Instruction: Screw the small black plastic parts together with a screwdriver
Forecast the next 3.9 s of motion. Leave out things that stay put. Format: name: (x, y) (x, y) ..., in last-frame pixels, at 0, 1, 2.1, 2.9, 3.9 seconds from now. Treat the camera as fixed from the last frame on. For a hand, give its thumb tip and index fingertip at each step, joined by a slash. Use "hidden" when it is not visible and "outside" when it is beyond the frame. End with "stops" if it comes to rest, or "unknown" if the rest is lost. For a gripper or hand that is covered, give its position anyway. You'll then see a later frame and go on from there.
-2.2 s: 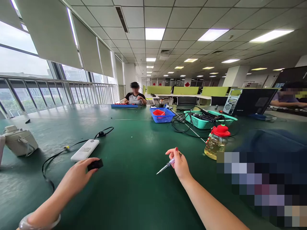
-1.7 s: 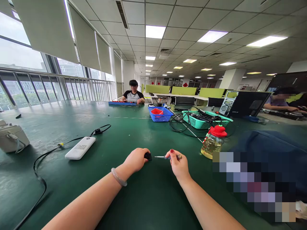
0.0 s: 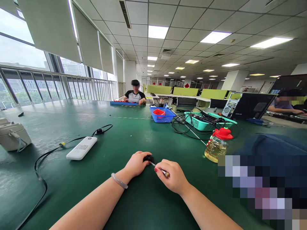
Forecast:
small screwdriver: (159, 169) (151, 179) (152, 177) (195, 143) (154, 176)
right hand: (156, 168)/(156, 175) (147, 181)/(151, 184) (147, 181)/(151, 183) (190, 142)/(189, 141) (151, 176)/(151, 179)

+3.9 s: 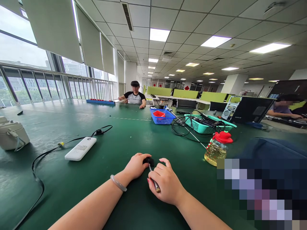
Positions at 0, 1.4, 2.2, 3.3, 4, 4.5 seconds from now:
small screwdriver: (153, 178) (152, 180) (155, 174) (166, 159) (192, 148) (170, 149)
right hand: (150, 178)/(151, 181) (149, 181)/(150, 183) (152, 172)/(153, 176) (162, 157)/(163, 160) (188, 147)/(186, 146) (171, 155)/(166, 149)

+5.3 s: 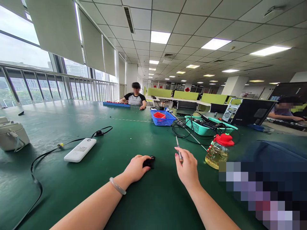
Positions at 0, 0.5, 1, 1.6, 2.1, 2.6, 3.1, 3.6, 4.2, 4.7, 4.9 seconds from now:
small screwdriver: (178, 149) (166, 153) (166, 153) (161, 156) (158, 172) (149, 188) (155, 180) (155, 181) (158, 179) (164, 167) (165, 164)
right hand: (177, 154)/(175, 149) (167, 159)/(162, 154) (166, 159)/(161, 153) (163, 163)/(156, 157) (155, 175)/(156, 179) (141, 188)/(147, 191) (149, 179)/(153, 183) (149, 180)/(152, 184) (153, 176)/(156, 183) (161, 160)/(164, 169) (162, 158)/(164, 167)

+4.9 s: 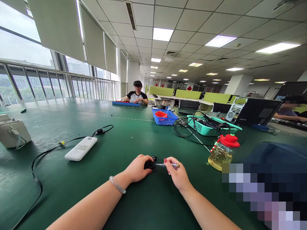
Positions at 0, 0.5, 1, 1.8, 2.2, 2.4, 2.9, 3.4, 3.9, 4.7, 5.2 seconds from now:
small screwdriver: (167, 165) (166, 162) (169, 161) (165, 165) (172, 159) (171, 157) (167, 159) stops
left hand: (150, 172)/(153, 163) (151, 172)/(154, 163) (152, 172)/(155, 163) (154, 169)/(157, 163) (151, 160)/(157, 154) (147, 158)/(151, 156) (144, 164)/(148, 161) (156, 171)/(158, 159) (152, 167)/(158, 159) stops
right hand: (164, 159)/(166, 167) (166, 159)/(162, 161) (171, 158)/(166, 161) (163, 162)/(160, 166) (174, 158)/(168, 158) (172, 156)/(168, 155) (167, 158)/(164, 159) stops

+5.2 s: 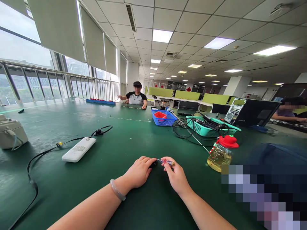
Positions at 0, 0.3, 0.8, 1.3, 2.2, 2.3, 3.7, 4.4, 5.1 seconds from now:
small screwdriver: (165, 162) (165, 162) (165, 162) (169, 157) (167, 162) (167, 163) (170, 162) (169, 165) (171, 165)
black plastic housing: (152, 165) (152, 165) (152, 165) (152, 165) (152, 165) (152, 165) (145, 163) (147, 164) (148, 165)
small black plastic insert: (155, 162) (155, 162) (155, 163) (156, 163) (155, 163) (155, 163) (155, 166) (153, 169) (153, 163)
left hand: (151, 170)/(157, 160) (151, 169)/(157, 160) (151, 169)/(157, 160) (151, 169)/(157, 159) (151, 170)/(157, 160) (151, 169)/(157, 159) (147, 165)/(149, 157) (155, 171)/(157, 168) (150, 165)/(156, 161)
right hand: (164, 160)/(161, 161) (164, 160)/(160, 161) (164, 160)/(161, 161) (170, 157)/(166, 156) (167, 162)/(163, 159) (166, 163)/(162, 159) (171, 158)/(167, 163) (170, 160)/(166, 165) (173, 160)/(168, 165)

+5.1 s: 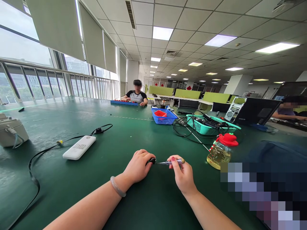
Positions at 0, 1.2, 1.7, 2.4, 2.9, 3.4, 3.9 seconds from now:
small black plastic insert: (153, 160) (143, 153) (145, 155) hidden hidden hidden hidden
left hand: (150, 163)/(156, 159) (141, 154)/(145, 151) (145, 157)/(147, 154) (147, 161)/(148, 158) (137, 162)/(137, 151) (144, 159)/(150, 155) (144, 160)/(151, 157)

